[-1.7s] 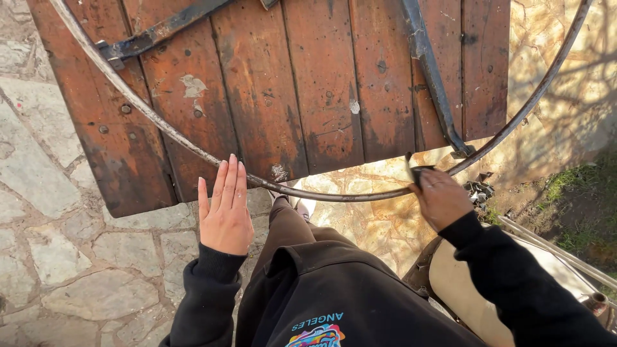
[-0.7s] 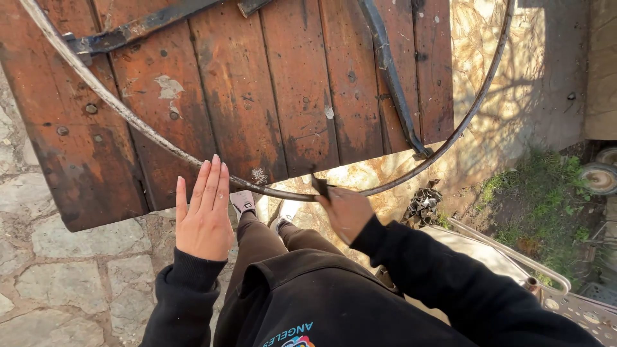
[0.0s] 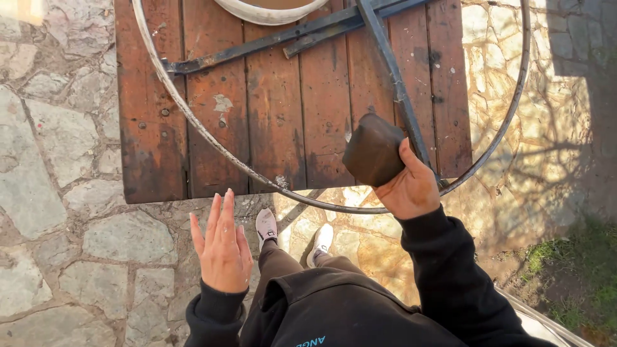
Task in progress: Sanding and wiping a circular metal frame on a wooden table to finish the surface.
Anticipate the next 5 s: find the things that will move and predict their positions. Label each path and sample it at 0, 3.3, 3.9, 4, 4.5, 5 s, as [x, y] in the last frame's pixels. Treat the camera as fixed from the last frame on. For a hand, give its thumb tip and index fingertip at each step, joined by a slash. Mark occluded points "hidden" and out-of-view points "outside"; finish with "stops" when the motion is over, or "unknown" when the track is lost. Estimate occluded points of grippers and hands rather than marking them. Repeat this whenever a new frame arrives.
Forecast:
dark sandpaper sheet: [373, 150] outside outside stops
right hand: [406, 141]/[380, 129] outside outside outside outside unknown

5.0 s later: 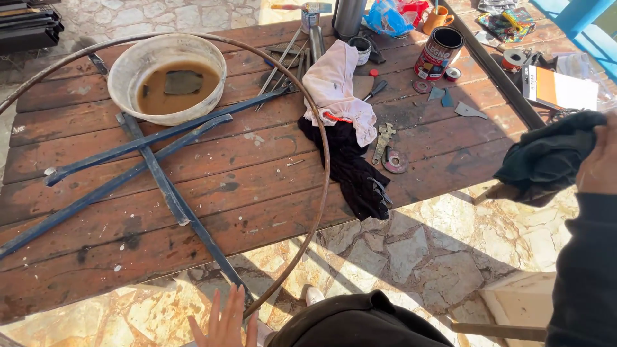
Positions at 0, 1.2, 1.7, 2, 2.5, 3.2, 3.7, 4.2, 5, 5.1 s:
dark teal rag: hidden outside outside outside [3, 294] [36, 318] [2, 280] outside [242, 320] [216, 328]
left hand: [260, 313]/[244, 285] outside outside outside outside [0, 242]/[0, 238] [5, 243]/[2, 238] outside outside outside

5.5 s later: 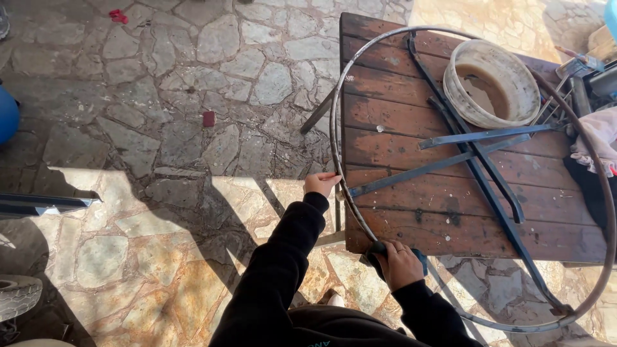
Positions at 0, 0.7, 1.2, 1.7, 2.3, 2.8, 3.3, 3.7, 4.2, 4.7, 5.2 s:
dark teal rag: [390, 260] [336, 157] [330, 143] [347, 62] [360, 52] [332, 125] [331, 157] [338, 73] [381, 41] [373, 41] [423, 13]
left hand: [340, 176]/[333, 174] [224, 155]/[227, 155] [245, 104]/[246, 105] [254, 49]/[256, 51] [376, 42]/[371, 40] [377, 62]/[373, 57] [380, 55]/[376, 53] [379, 46]/[377, 49] outside outside outside
right hand: [379, 254]/[385, 243] [325, 171]/[347, 159] [323, 140]/[344, 139] [354, 48]/[361, 69] [356, 50]/[371, 60] [324, 132]/[344, 130] [319, 156]/[339, 154] [339, 75]/[352, 84] [398, 31]/[399, 46] [374, 38]/[382, 52] [431, 4]/[436, 21]

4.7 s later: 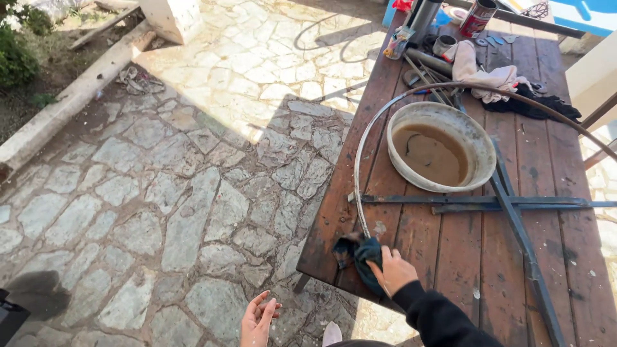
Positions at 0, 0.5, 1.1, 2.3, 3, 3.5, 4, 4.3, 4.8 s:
dark teal rag: [362, 258] [413, 221] [358, 153] [355, 187] [365, 217] [377, 267] outside outside [383, 281]
left hand: [271, 300]/[268, 293] [338, 267]/[336, 260] [354, 243]/[361, 241] [368, 262]/[379, 251] [330, 251]/[333, 236] [357, 207]/[344, 189] stops
right hand: [367, 261]/[381, 253] [420, 214]/[422, 207] [360, 146]/[378, 141] [354, 188]/[370, 181] [343, 224]/[369, 207] [376, 298]/[389, 272] outside outside [364, 276]/[373, 254]

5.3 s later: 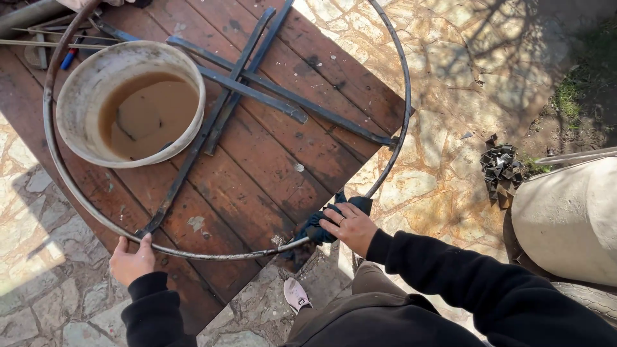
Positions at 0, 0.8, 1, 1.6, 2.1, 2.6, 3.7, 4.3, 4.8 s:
dark teal rag: [328, 222] [422, 121] [426, 136] [412, 161] [430, 76] outside [382, 40] [389, 122] [402, 68]
left hand: [149, 233]/[122, 235] [354, 165]/[335, 154] [388, 156]/[377, 141] [416, 187]/[405, 187] [454, 83]/[438, 99] [414, 86]/[397, 90] [380, 165]/[378, 179] [380, 156]/[378, 171] [384, 154]/[380, 168]
right hand: [332, 227]/[320, 221] [454, 109]/[434, 105] [448, 128]/[435, 124] [423, 113]/[403, 108] [443, 38]/[410, 40] outside [391, 42]/[376, 45] [402, 135]/[381, 134] [408, 62]/[399, 78]

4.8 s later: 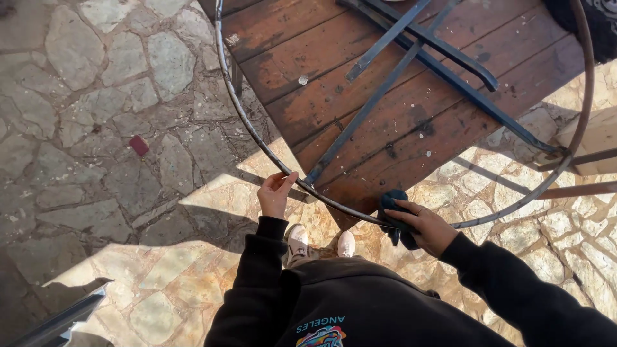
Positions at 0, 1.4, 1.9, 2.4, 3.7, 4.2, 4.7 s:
dark teal rag: [397, 217] [250, 122] [339, 197] [351, 213] [478, 213] [539, 183] [462, 245]
left hand: [298, 176]/[286, 174] [245, 259]/[238, 253] [257, 232]/[252, 223] [309, 185]/[301, 196] [298, 177]/[289, 191] [306, 179]/[291, 189] [447, 250]/[427, 202]
right hand: [405, 228]/[385, 210] [268, 146]/[249, 139] [341, 230]/[329, 208] [350, 226]/[348, 200] [486, 223]/[475, 210] [524, 191]/[519, 179] [474, 275]/[467, 236]

